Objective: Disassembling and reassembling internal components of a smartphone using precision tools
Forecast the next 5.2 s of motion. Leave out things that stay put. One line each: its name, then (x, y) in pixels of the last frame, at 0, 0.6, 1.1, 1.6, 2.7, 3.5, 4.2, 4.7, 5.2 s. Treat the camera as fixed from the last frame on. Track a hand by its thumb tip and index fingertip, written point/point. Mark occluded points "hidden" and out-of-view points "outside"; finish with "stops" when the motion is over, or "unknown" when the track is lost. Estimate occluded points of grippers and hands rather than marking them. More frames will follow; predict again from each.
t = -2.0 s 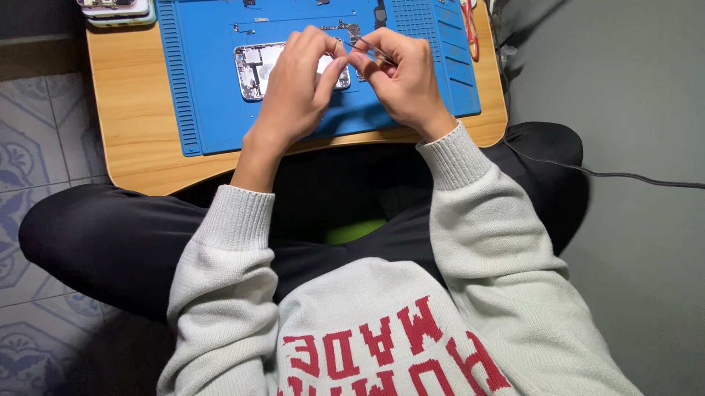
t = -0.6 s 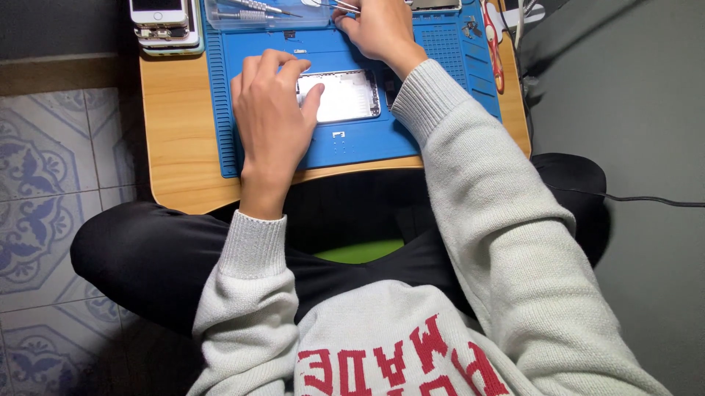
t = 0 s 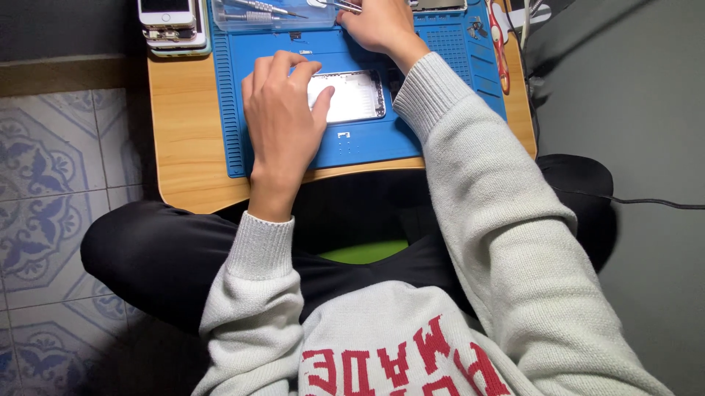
metal tweezers: (350, 7) outside (475, 27) (468, 31) hidden hidden hidden hidden (462, 47)
left hand: (329, 90)/(318, 67) (328, 90)/(318, 66) (356, 114)/(349, 94) (356, 117)/(349, 101) (360, 120)/(368, 116) (355, 113)/(355, 117) (354, 108)/(365, 115) (322, 104)/(326, 105) (304, 105)/(306, 99)
right hand: (340, 13)/(348, 10) outside/(371, 0) (475, 30)/(480, 33) (464, 34)/(468, 29) (461, 34)/(463, 34) (447, 22)/(454, 35) (384, 70)/(382, 64) (386, 60)/(385, 61) (390, 63)/(392, 63)

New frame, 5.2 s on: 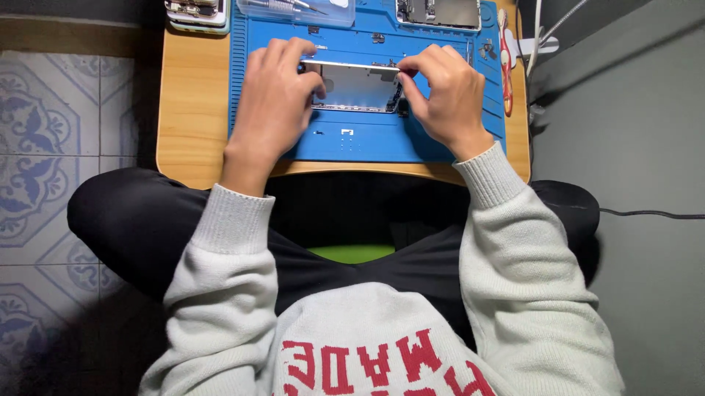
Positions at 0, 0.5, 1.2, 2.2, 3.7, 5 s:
blue precision screwdriver: hidden hidden (289, 3) (416, 86) (402, 83) (398, 85)
left hand: (314, 100)/(317, 95) (356, 92)/(350, 105) (346, 106)/(362, 96) (370, 101)/(376, 108) (371, 105)/(373, 111) (372, 100)/(370, 111)
right hand: (402, 72)/(404, 72) (401, 69)/(400, 70) outside (411, 92)/(419, 81) (388, 90)/(406, 71) (387, 93)/(400, 77)

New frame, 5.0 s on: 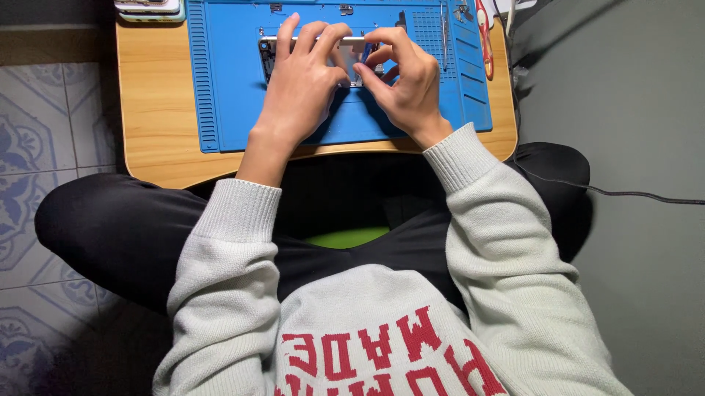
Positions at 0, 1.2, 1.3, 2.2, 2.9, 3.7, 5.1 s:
left hand: (344, 72)/(343, 85) (346, 73)/(351, 82) (345, 74)/(352, 82) (348, 74)/(352, 83) (346, 74)/(347, 81) (345, 74)/(348, 82) (331, 75)/(331, 77)
right hand: (357, 62)/(368, 42) (356, 46)/(363, 42) (358, 47)/(362, 34) (359, 47)/(355, 34) (355, 51)/(352, 39) (357, 50)/(353, 36) (372, 45)/(374, 26)

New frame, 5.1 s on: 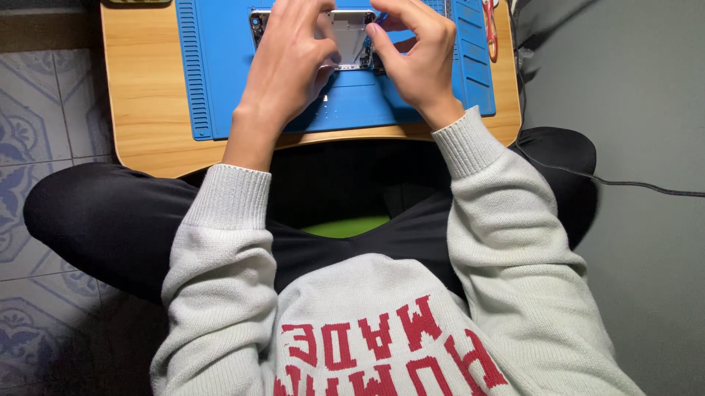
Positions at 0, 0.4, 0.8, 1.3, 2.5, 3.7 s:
blue precision screwdriver: (372, 29) (377, 25) (384, 25) (400, 11) (373, 31) outside
left hand: (328, 59)/(328, 60) (326, 64)/(328, 65) (327, 70)/(329, 67) (327, 78)/(330, 78) (341, 57)/(338, 52) (335, 38)/(327, 43)
right hand: (371, 25)/(372, 5) (373, 23)/(376, 4) (377, 21)/(381, 1) outside (381, 16)/(386, 2) outside

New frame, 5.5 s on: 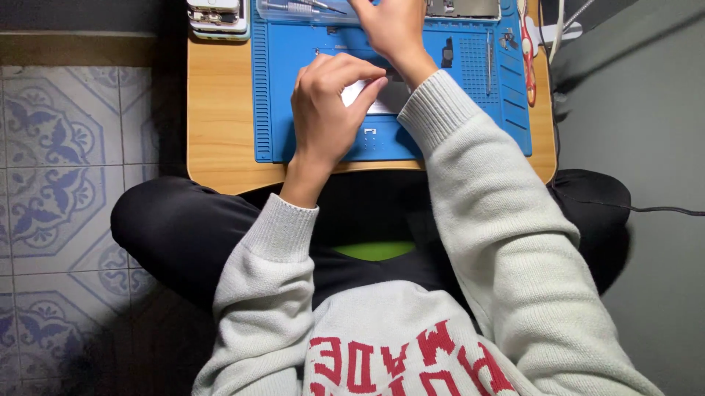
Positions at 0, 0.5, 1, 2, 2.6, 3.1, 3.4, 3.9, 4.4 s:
metal tweezers: (489, 63) (489, 63) hidden hidden (498, 49) (490, 51) (476, 59) (471, 62) (469, 64)
left hand: (385, 77)/(384, 78) (383, 73)/(381, 72) (388, 76)/(381, 80) (393, 85)/(385, 89) (398, 88)/(385, 92) (404, 89)/(393, 93) (410, 89)/(400, 94) (413, 92)/(401, 99) (413, 95)/(402, 104)

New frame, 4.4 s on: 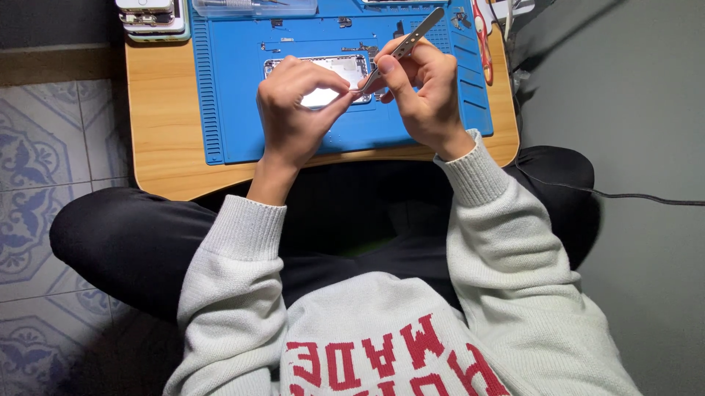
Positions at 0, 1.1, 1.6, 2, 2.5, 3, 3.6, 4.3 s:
metal tweezers: (404, 47) (401, 49) outside outside outside outside outside (445, 27)
left hand: (358, 84)/(347, 94) (358, 84)/(350, 90) (337, 85)/(336, 84) (339, 86)/(332, 93) (341, 88)/(333, 95) (342, 92)/(332, 97) (343, 105)/(334, 94) (349, 108)/(350, 102)
right hand: (380, 59)/(380, 64) (379, 59)/(378, 66) outside outside outside outside outside (447, 43)/(447, 24)

